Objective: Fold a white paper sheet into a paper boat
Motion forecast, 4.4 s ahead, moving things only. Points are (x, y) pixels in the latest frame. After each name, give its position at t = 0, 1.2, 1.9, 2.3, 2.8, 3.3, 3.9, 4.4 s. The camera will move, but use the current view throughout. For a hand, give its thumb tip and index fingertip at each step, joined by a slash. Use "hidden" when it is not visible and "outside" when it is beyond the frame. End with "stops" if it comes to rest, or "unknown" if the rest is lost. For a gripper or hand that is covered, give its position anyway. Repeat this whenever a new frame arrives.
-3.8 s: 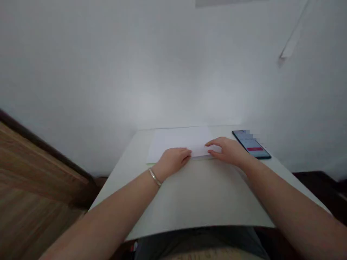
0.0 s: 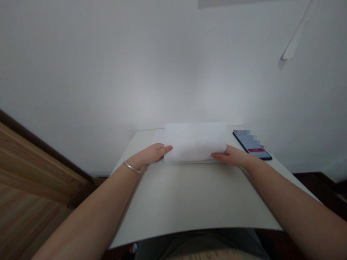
white paper sheet: (195, 143) (193, 147) (193, 147) (192, 146) (194, 149) (194, 151) stops
left hand: (175, 148)/(163, 159) (175, 150)/(169, 141) (173, 143)/(167, 129) (171, 144)/(167, 123) (172, 147)/(172, 129) (173, 140)/(170, 130) (174, 140)/(173, 132) (176, 138)/(174, 133)

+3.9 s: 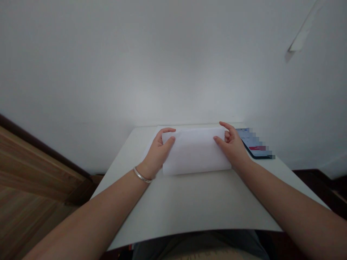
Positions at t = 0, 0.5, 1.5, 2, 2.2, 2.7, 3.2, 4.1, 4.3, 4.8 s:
left hand: (175, 139)/(173, 130) (177, 137)/(174, 132) (172, 136)/(173, 133) (170, 142)/(173, 137) (170, 143)/(175, 142) (171, 145)/(175, 145) (177, 149)/(175, 146) (191, 167)/(174, 149) (191, 168)/(174, 148) (190, 165)/(182, 146)
right hand: (215, 138)/(218, 124) (214, 138)/(218, 127) (217, 136)/(217, 132) (211, 141)/(213, 135) (210, 141)/(210, 138) (209, 139)/(207, 141) (205, 148)/(207, 142) (193, 161)/(203, 140) (193, 161)/(202, 140) (194, 162)/(188, 157)

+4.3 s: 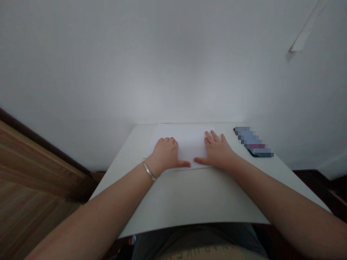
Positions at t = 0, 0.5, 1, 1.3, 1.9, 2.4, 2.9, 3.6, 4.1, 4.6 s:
left hand: (192, 166)/(175, 147) (191, 163)/(184, 145) (190, 169)/(191, 147) (190, 171)/(191, 146) (187, 173)/(192, 150) (176, 175)/(186, 152) (171, 175)/(183, 153) (176, 165)/(184, 150) (185, 159)/(189, 149) (185, 161)/(189, 150)
right hand: (194, 160)/(203, 139) (195, 160)/(189, 156) (194, 167)/(189, 153) (193, 170)/(189, 152) (203, 169)/(197, 152) (215, 169)/(209, 150) (226, 168)/(212, 151) (202, 169)/(193, 156) (198, 162)/(188, 163) (199, 164)/(190, 165)

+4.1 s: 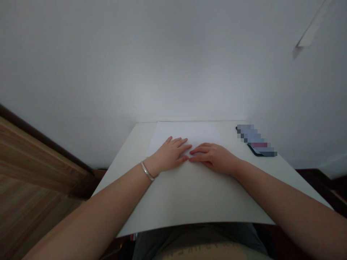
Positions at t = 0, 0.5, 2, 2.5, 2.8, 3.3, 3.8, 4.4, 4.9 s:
right hand: (200, 160)/(189, 161) (201, 163)/(192, 163) (223, 155)/(226, 158) (194, 156)/(204, 153) (202, 158)/(212, 154) (220, 157)/(226, 153) (215, 155)/(214, 148) (199, 155)/(196, 153) (198, 156)/(193, 149)

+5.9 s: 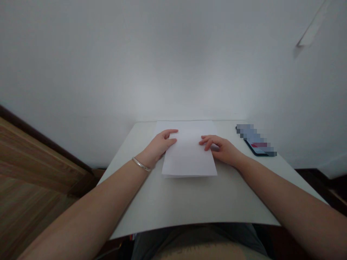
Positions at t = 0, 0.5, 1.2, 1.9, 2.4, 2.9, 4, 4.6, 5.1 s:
white paper sheet: (190, 150) (187, 148) (193, 132) (191, 136) (194, 142) (194, 144) (194, 146) (193, 148) (193, 149)
left hand: (178, 141)/(178, 131) (174, 141)/(177, 132) (179, 143)/(184, 136) (181, 133)/(174, 120) (181, 139)/(178, 122) (181, 137)/(181, 130) (181, 136)/(180, 130) (174, 138)/(183, 137) (173, 142)/(183, 142)
right hand: (206, 150)/(207, 151) (207, 148)/(199, 140) (208, 140)/(205, 142) (206, 142)/(208, 147) (209, 136)/(212, 137) (210, 136)/(209, 126) (209, 136)/(210, 132) (205, 139)/(205, 135) (205, 140)/(204, 137)

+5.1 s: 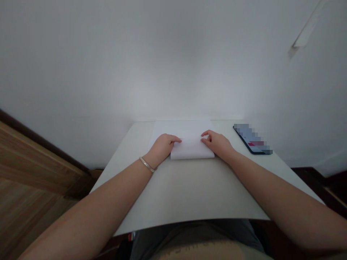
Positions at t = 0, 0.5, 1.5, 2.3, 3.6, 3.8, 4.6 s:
left hand: (172, 142)/(182, 142) (177, 144)/(181, 147) (184, 150)/(180, 148) (191, 159)/(181, 145) (176, 165)/(180, 142) unknown
right hand: (203, 139)/(203, 137) (204, 140)/(203, 138) (193, 150)/(192, 145) (190, 156)/(193, 145) (209, 160)/(205, 147) (212, 160)/(208, 148) (185, 161)/(194, 152)

